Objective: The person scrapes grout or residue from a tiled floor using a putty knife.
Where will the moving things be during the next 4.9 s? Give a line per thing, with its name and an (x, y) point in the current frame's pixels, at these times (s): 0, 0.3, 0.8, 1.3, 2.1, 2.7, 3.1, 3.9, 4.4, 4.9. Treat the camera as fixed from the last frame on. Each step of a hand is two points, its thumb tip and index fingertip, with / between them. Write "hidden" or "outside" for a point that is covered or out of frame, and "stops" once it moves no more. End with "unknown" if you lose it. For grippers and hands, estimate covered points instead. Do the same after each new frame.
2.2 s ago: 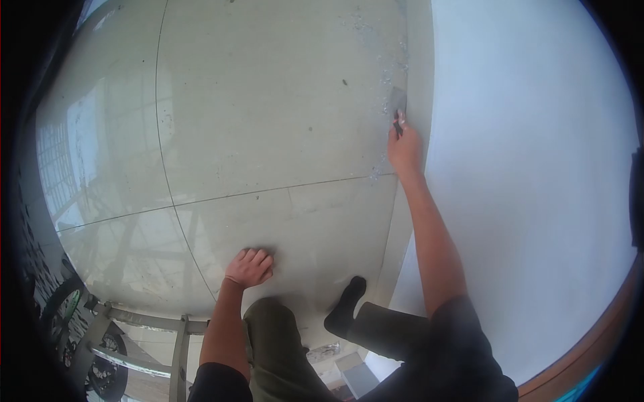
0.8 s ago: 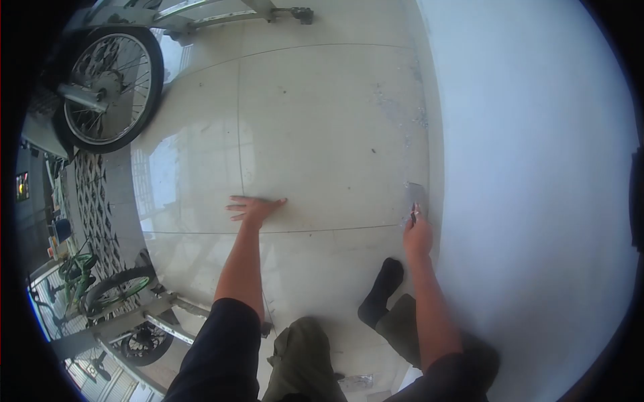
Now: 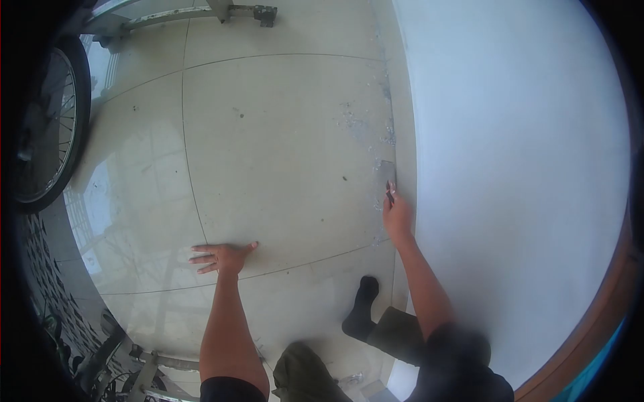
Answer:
putty knife with black and red handle: (388, 185) (388, 176) (388, 158) (366, 160) (370, 133) (366, 128) (367, 130) (359, 169) (319, 285) (375, 234)
right hand: (387, 193)/(392, 179) (387, 182)/(391, 167) (388, 171)/(392, 155) (355, 172)/(368, 158) (366, 125)/(366, 131) (362, 118)/(360, 126) (360, 122)/(370, 131) (344, 173)/(374, 161) (317, 307)/(326, 279) (382, 247)/(380, 224)

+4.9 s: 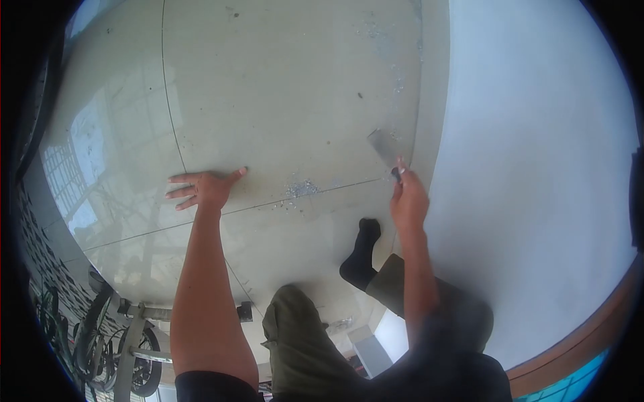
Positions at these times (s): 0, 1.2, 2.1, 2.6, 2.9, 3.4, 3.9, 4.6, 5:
putty knife with black and red handle: (393, 167) (385, 24) (431, 11) (424, 86) (404, 91) (419, 80) (445, 70) (439, 61) (426, 85)
right hand: (399, 184)/(401, 155) (404, 47)/(386, 23) (435, 19)/(430, 4) (421, 99)/(420, 77) (406, 109)/(408, 87) (411, 95)/(416, 74) (452, 70)/(447, 74) (445, 62)/(447, 68) (431, 82)/(433, 90)

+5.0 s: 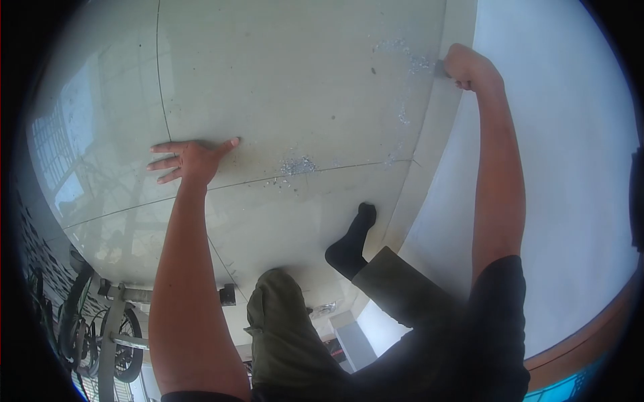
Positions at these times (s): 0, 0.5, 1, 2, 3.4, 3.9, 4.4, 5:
putty knife with black and red handle: (446, 69) (436, 84) (477, 61) (480, 50) (450, 55) (455, 55) (446, 65) (437, 60)
right hand: (452, 68)/(453, 76) (440, 87)/(441, 85) (493, 62)/(493, 69) (496, 42)/(495, 45) (461, 56)/(459, 63) (454, 54)/(458, 62) (454, 61)/(457, 70) (447, 62)/(450, 70)

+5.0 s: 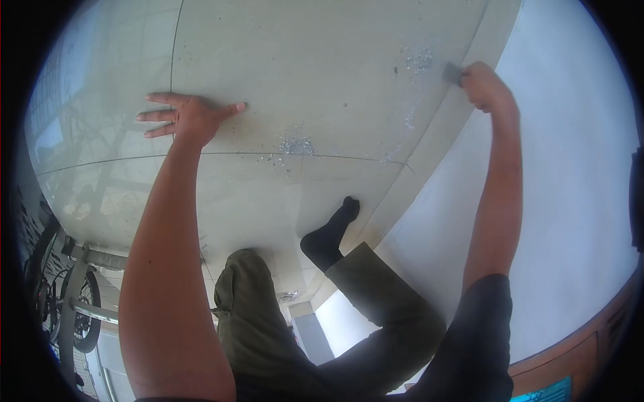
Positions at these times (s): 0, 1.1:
putty knife with black and red handle: (460, 77) (474, 85)
right hand: (469, 82)/(469, 90) (480, 93)/(476, 98)

